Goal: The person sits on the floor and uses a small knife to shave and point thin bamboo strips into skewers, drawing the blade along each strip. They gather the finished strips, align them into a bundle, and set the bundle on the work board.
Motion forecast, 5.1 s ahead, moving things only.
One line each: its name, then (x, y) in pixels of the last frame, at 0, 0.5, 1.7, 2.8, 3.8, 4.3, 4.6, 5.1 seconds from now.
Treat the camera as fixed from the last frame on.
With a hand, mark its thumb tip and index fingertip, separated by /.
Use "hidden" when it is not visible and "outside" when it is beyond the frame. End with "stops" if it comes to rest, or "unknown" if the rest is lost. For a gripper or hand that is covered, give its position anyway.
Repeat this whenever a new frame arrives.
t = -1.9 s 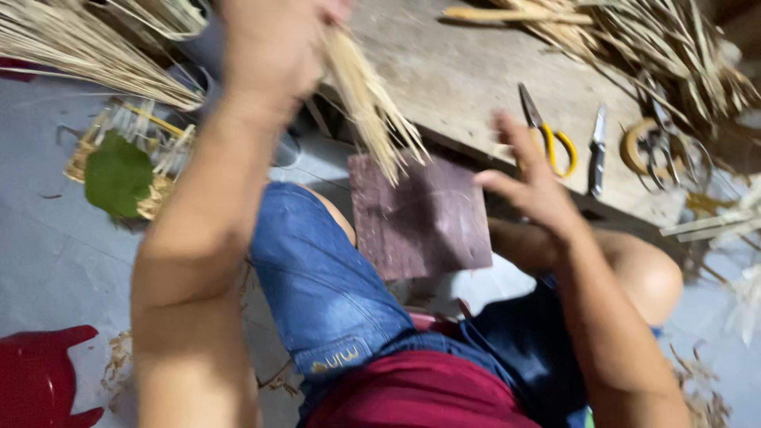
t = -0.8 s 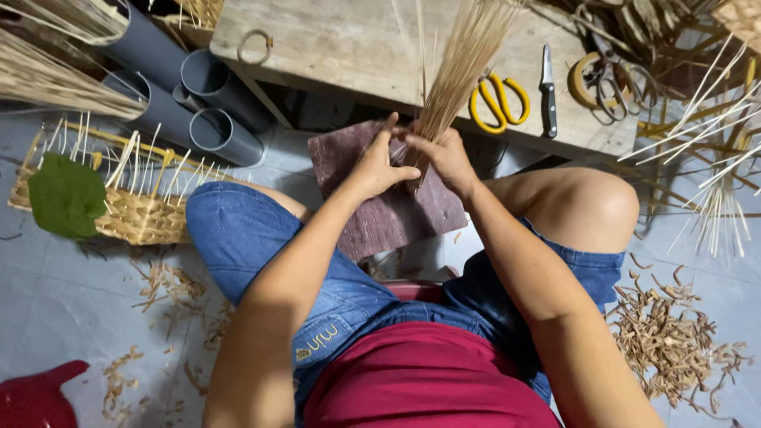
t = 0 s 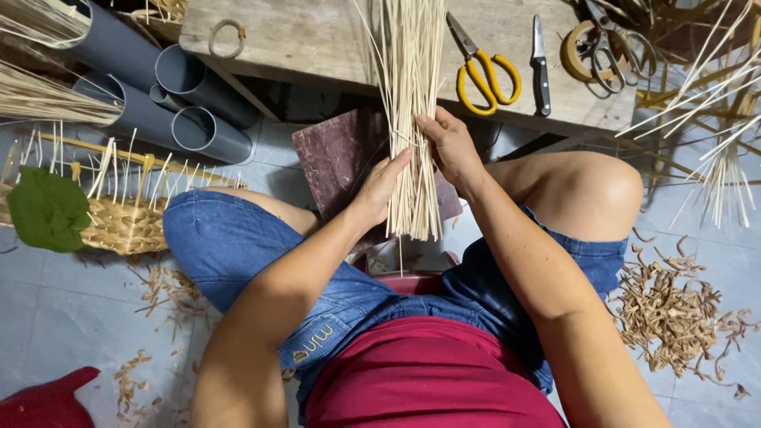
bundle of thin bamboo strips: (411, 113) (406, 115) (393, 125) (375, 125) (315, 67) (299, 68) (104, 78) (317, 76)
bundle of thin bamboo strips: hidden hidden hidden (425, 120) (377, 100) (370, 106) (436, 77) outside
left hand: (409, 148)/(423, 154) (421, 168)/(425, 166) (403, 156)/(407, 152) (396, 147)/(395, 148) (329, 38)/(336, 34) (308, 42)/(319, 54) (96, 43)/(132, 55) (338, 79)/(345, 91)
right hand: (414, 107)/(405, 104) (413, 116)/(405, 116) (409, 124)/(403, 120) (413, 131)/(408, 134) (417, 153)/(426, 152) (417, 154)/(425, 151) (451, 127)/(456, 132) (431, 29)/outside

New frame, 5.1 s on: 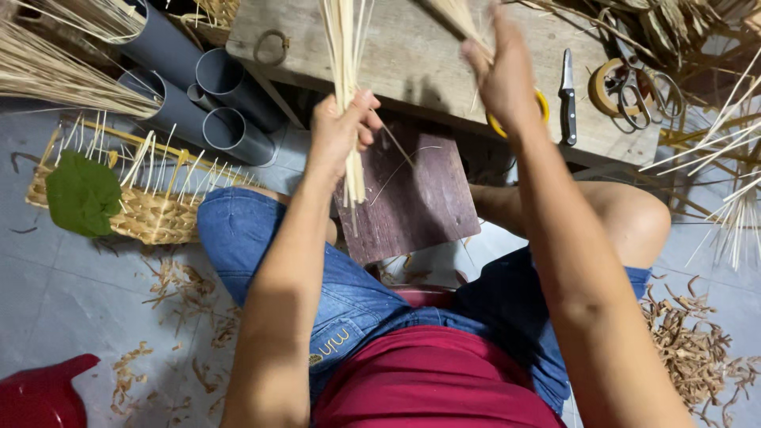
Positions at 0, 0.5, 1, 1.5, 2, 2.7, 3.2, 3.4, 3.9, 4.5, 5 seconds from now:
bundle of thin bamboo strips: (347, 89) (385, 94) (420, 125) (421, 146) (421, 150) (417, 146) (410, 146) (406, 145) (389, 143) (369, 133) (394, 140)
bundle of thin bamboo strips: (458, 18) (500, 90) stops
bundle of thin bamboo strips: hidden hidden hidden (458, 138) (457, 152) (451, 150) (435, 154) (437, 154) (444, 147) (448, 141) (448, 140)
left hand: (367, 94)/(372, 105) (392, 117)/(405, 119) (420, 160)/(433, 161) (418, 157)/(434, 156) (429, 166)/(430, 164) (424, 165)/(426, 161) (422, 163)/(426, 162) (421, 161)/(423, 161) (401, 149)/(403, 153) (374, 127)/(376, 117) (403, 151)/(385, 121)
right hand: (461, 55)/(478, 22) (480, 132)/(458, 141) (448, 136)/(438, 135) (453, 134)/(447, 142) (455, 135)/(441, 138) (435, 143)/(427, 148) (426, 147)/(422, 155) (425, 148)/(424, 155) (430, 144)/(422, 149) (440, 139)/(430, 149) (431, 142)/(423, 143)

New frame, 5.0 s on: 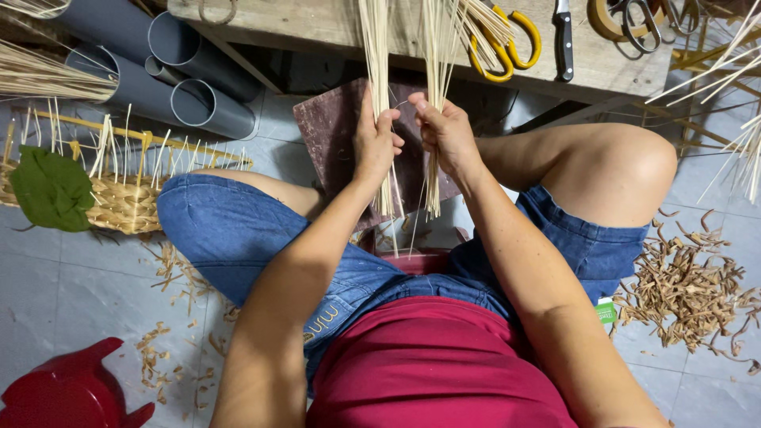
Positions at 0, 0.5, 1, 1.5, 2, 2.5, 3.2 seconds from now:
bundle of thin bamboo strips: (379, 95) (389, 98) (407, 97) (402, 102) (408, 102) (407, 105) (397, 105)
bundle of thin bamboo strips: (436, 89) (441, 92) (435, 95) (441, 94) (444, 95) (452, 91) (454, 91)
left hand: (389, 106)/(367, 74) (381, 101)/(400, 99) (394, 107)/(405, 110) (395, 113)/(409, 114) (401, 114)/(415, 130) (397, 111)/(409, 111) (412, 112)/(414, 113)
right hand: (418, 93)/(409, 94) (420, 89)/(409, 90) (412, 90)/(406, 107) (419, 86)/(409, 99) (411, 98)/(410, 108) (416, 97)/(424, 105) (421, 83)/(424, 95)

